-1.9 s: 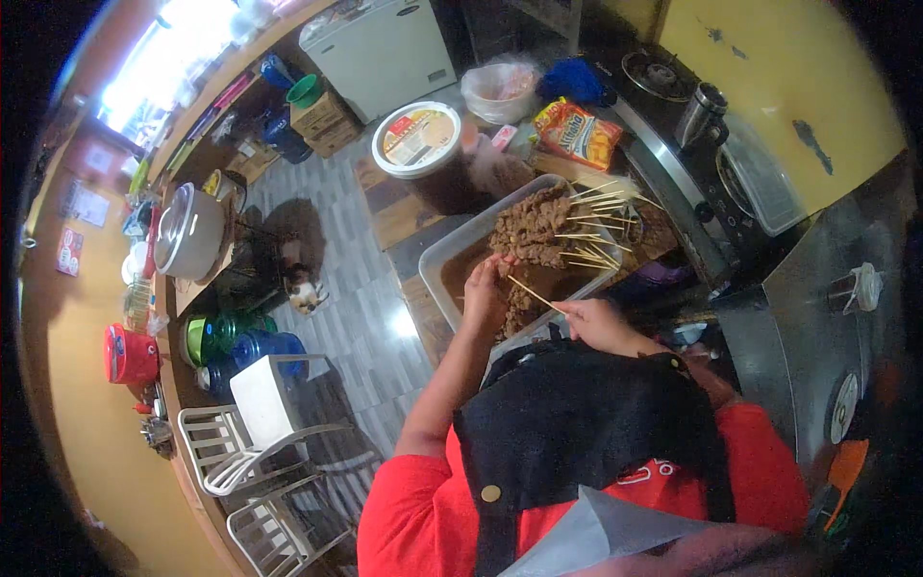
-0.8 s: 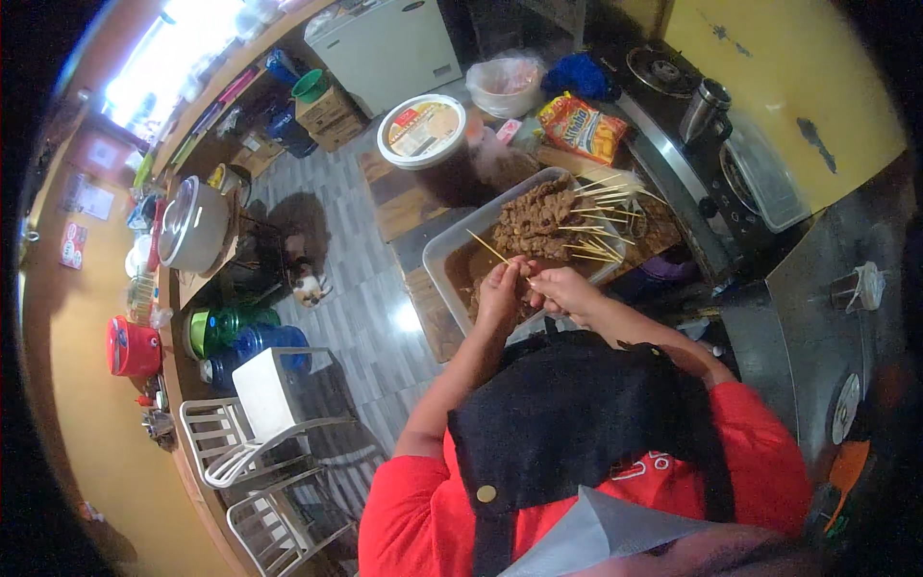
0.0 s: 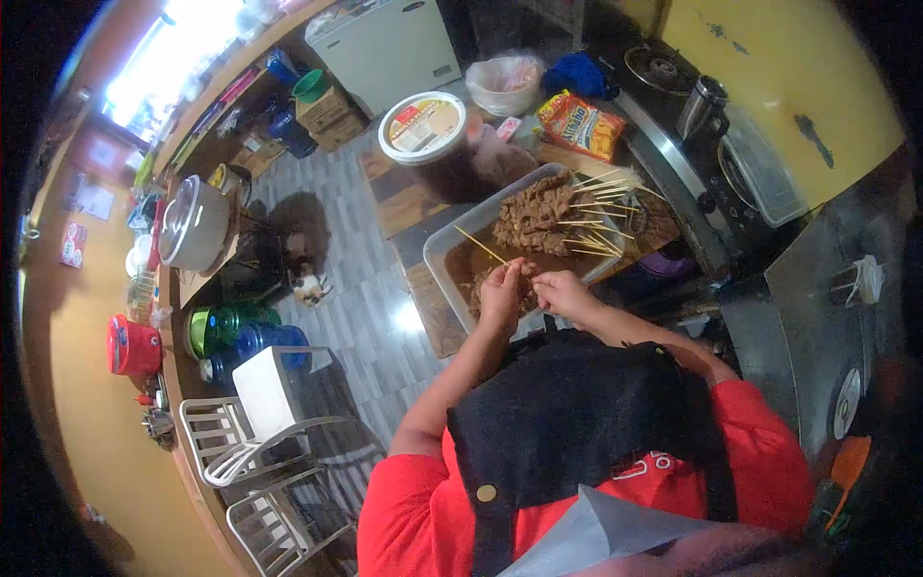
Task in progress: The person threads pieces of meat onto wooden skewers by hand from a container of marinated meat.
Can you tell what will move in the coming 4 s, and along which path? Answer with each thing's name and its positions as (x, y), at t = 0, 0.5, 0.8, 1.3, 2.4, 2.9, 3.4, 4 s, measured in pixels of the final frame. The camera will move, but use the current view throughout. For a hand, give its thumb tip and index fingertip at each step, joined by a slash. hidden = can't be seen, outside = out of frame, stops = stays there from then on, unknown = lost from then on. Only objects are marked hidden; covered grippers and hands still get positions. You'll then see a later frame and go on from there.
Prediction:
wooden skewer: (496, 257) (527, 251) (547, 255) (539, 270) (535, 290) (546, 289) (533, 285) (530, 283)
marinated meat piece: (526, 270) (551, 268) (571, 271) (565, 286) (562, 302) (571, 302) (557, 298) (552, 295)
left hand: (518, 263)/(525, 261) (510, 278)/(513, 267) (521, 288)/(525, 281) (497, 301)/(494, 290) (483, 268)/(480, 258) (493, 264)/(483, 249) (490, 265)/(482, 255) (478, 251)/(479, 242)
right hand: (536, 286)/(533, 295) (568, 282)/(560, 285) (589, 284)/(581, 287) (584, 299)/(577, 301) (586, 313)/(576, 310) (591, 316)/(580, 308) (582, 312)/(573, 302) (577, 310)/(568, 303)

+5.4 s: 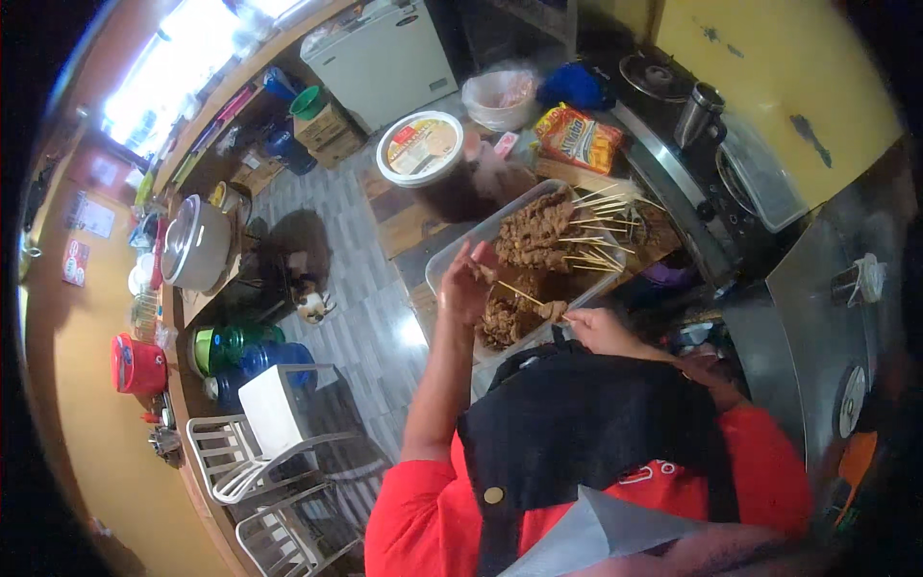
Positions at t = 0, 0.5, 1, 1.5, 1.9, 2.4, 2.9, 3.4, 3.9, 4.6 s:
wooden skewer: (531, 299) (532, 305) (532, 307) (532, 303) (525, 299) (519, 294) (513, 293) (506, 277) (523, 273) (551, 274)
marinated meat piece: (552, 310) (552, 315) (553, 317) (553, 315) (546, 311) (536, 304) (533, 306) (535, 295) (549, 287) (576, 288)
marinated meat piece: (485, 270) (484, 280) (486, 285) (495, 277) (490, 272) (486, 272) (486, 273) (523, 282) (532, 279) (561, 279)
left hand: (469, 257)/(472, 242) (463, 260)/(470, 247) (468, 270)/(478, 265) (480, 264)/(494, 263) (475, 262)/(490, 261) (469, 264)/(485, 259) (465, 263)/(482, 258) (508, 269)/(523, 269) (514, 295)/(512, 284) (531, 301)/(528, 298)
right hand: (573, 326)/(564, 318) (577, 329)/(568, 321) (578, 328)/(567, 321) (578, 327)/(568, 319) (571, 326)/(562, 318) (561, 320)/(553, 310) (552, 319)/(542, 320) (554, 308)/(548, 303) (568, 300)/(561, 295) (595, 303)/(589, 305)

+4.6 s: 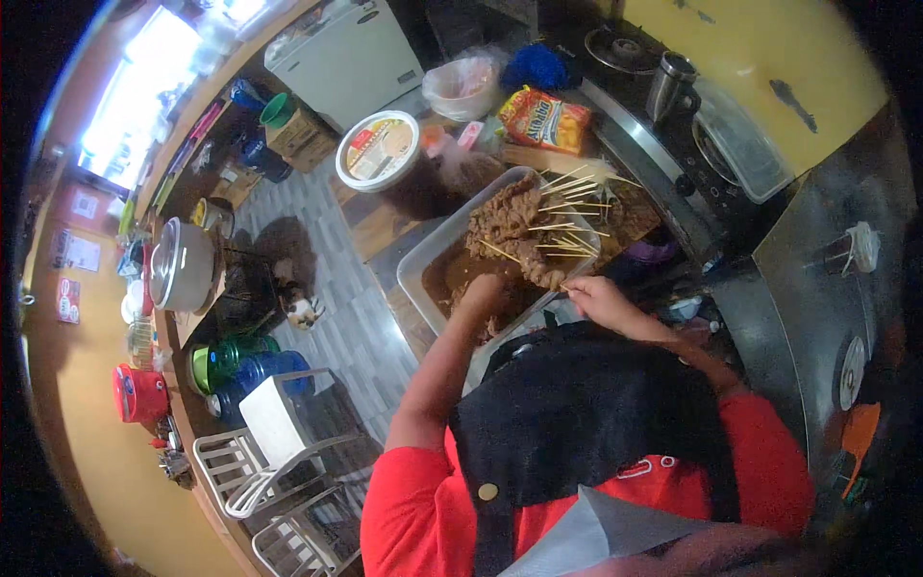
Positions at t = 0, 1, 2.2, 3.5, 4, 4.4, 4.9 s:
wooden skewer: (524, 265) (520, 294) (515, 303) (503, 289) (498, 288) stops
marinated meat piece: (551, 278) (551, 300) (542, 311) (531, 302) (526, 303) stops
marinated meat piece: (534, 270) (530, 295) (522, 304) (508, 292) stops
marinated meat piece: hidden (464, 301) (457, 285) (455, 265) (461, 265) (463, 263) (472, 267)
left hand: (509, 293)/(506, 290) (467, 295)/(469, 291) (466, 285)/(465, 283) (448, 263)/(459, 256) (448, 260)/(457, 251) (452, 258)/(461, 251) (463, 256)/(472, 252)
right hand: (571, 292)/(565, 294) (576, 305)/(566, 306) (567, 317)/(558, 311) (549, 312)/(539, 312) (544, 313)/(538, 311) stops

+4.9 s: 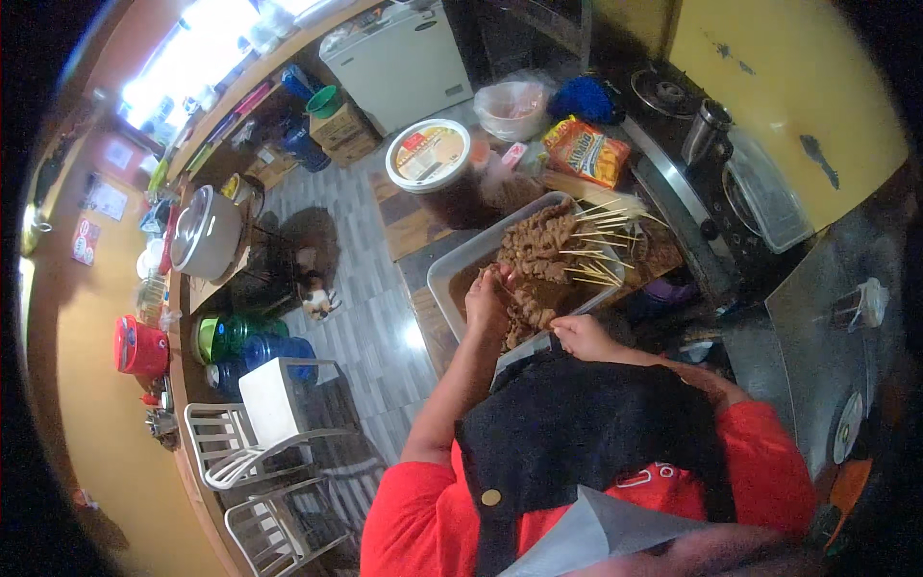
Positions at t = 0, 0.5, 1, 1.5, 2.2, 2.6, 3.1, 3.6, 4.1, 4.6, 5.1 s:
wooden skewer: (516, 299) (514, 294) (511, 293) (511, 297) (540, 284) (542, 295) (529, 305) stops
marinated meat piece: (542, 317) (538, 314) (537, 314) (536, 317) (565, 302) (567, 311) (558, 319) (558, 325) (560, 325) (554, 323) (554, 316)
marinated meat piece: (528, 307) (527, 303) (524, 304) (525, 307) (551, 292) (552, 302) (541, 310) (541, 316) (543, 317) (537, 315) (537, 309)
marinated meat piece: (498, 281) (514, 288) (508, 289) (514, 291) (536, 282) (538, 292) (524, 301) (524, 307) (526, 307) (519, 306) (520, 301)
marinated meat piece: hidden hidden hidden hidden hidden (499, 295) (487, 306) (485, 296) (483, 284) (480, 293) (489, 281)
left hand: (491, 269)/(499, 267) (503, 278)/(514, 275) (485, 276)/(506, 271) (499, 286)/(516, 283) (525, 314)/(524, 305) (508, 302)/(507, 303) (497, 309)/(489, 303) (485, 285)/(487, 285) (488, 285)/(486, 281) (479, 286)/(481, 286) (476, 274)/(489, 271)
right hand: (557, 330)/(551, 327) (553, 327)/(547, 323) (551, 326)/(543, 322) (549, 328)/(542, 324) (580, 314)/(573, 318) (583, 322)/(575, 325) (574, 329)/(566, 329) (577, 336)/(569, 333) (576, 335)/(570, 334) (572, 332)/(565, 329) (571, 326)/(564, 326)

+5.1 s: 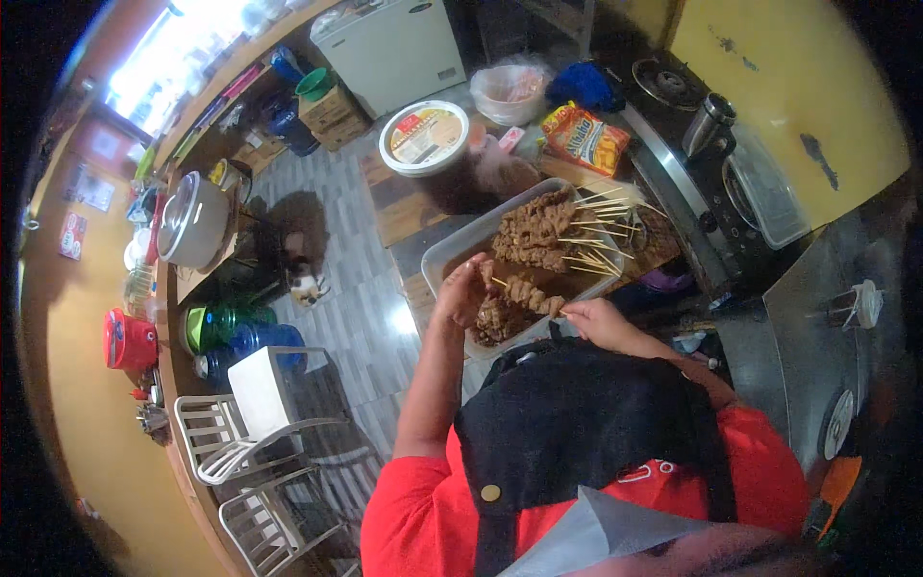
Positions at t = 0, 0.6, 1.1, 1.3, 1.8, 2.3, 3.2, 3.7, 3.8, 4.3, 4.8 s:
wooden skewer: (528, 296) (521, 297) (511, 289) (513, 287) (539, 268) (546, 291) (538, 292) (530, 297) (528, 302) (527, 319) (531, 317)
marinated meat piece: (552, 306) (549, 309) (542, 306) (545, 305) (570, 290) (573, 307) (566, 309) (560, 314) (555, 319) (553, 338) (555, 338)
marinated meat piece: (535, 299) (533, 302) (527, 299) (530, 298) (555, 280) (558, 299) (552, 300) (544, 305) (540, 310) (539, 327) (541, 326)
marinated meat piece: (518, 290) (517, 294) (514, 291) (517, 289) (541, 268) (544, 289) (538, 292) (530, 297) (526, 302) (526, 317) (529, 315)
marinated meat piece: (486, 268) (494, 276) (502, 276) (503, 277) (525, 257) (531, 280) (523, 282) (515, 286) (511, 291) (512, 305) (516, 302)
marinated meat piece: hidden hidden hidden hidden hidden hidden (491, 286) (482, 288) (478, 290) (480, 280) (475, 274)
left hand: (473, 262)/(486, 259) (478, 266)/(489, 262) (489, 267)/(499, 261) (486, 266)/(500, 262) (526, 295)/(529, 287) (492, 296)/(494, 285) (479, 276)/(488, 276) (485, 281)/(483, 283) (476, 274)/(484, 277) (484, 282)/(470, 255) (480, 273)/(466, 246)
right hand: (570, 317)/(563, 316) (564, 321)/(556, 315) (557, 319)/(548, 316) (559, 316)/(549, 314) (585, 306)/(576, 302) (588, 321)/(580, 320) (584, 323)/(576, 320) (576, 328)/(568, 325) (573, 333)/(564, 330) (566, 353)/(558, 348) (568, 355)/(562, 349)

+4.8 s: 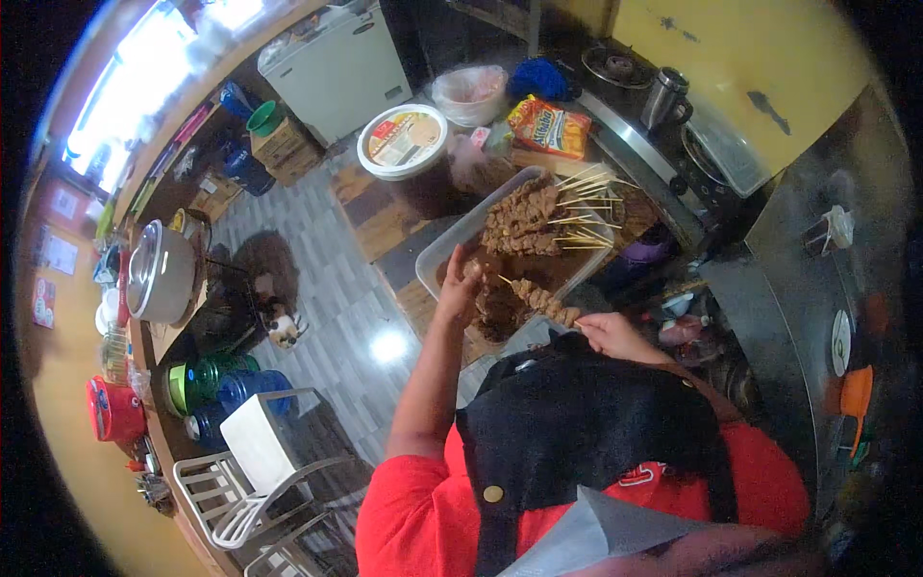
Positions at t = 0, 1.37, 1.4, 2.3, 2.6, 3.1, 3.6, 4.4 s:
wooden skewer: (539, 300) (544, 281) (543, 283) (528, 291) (527, 286) stops
marinated meat piece: (567, 316) (572, 292) (571, 294) (557, 307) (555, 303) stops
marinated meat piece: (551, 307) (556, 286) (555, 288) (541, 298) stops
marinated meat piece: (537, 299) (541, 280) (540, 282) (527, 289) stops
marinated meat piece: (522, 288) (523, 273) (523, 274) (513, 281) stops
marinated meat piece: (473, 270) (494, 262) (499, 262) (492, 264) (494, 262) (488, 262) (486, 270) (479, 268)
left hand: (479, 267)/(458, 244) (495, 261)/(491, 249) (494, 262)/(491, 250) (484, 263)/(486, 252) (488, 263)/(493, 256) (468, 256)/(460, 248) (476, 266)/(476, 260) (470, 257)/(467, 246)
right hand: (584, 329)/(575, 326) (592, 300)/(583, 300) (591, 302)/(582, 302) (575, 319)/(567, 322) (571, 315)/(562, 314) (573, 315)/(565, 312) (568, 318)/(560, 315) (572, 311)/(562, 309)

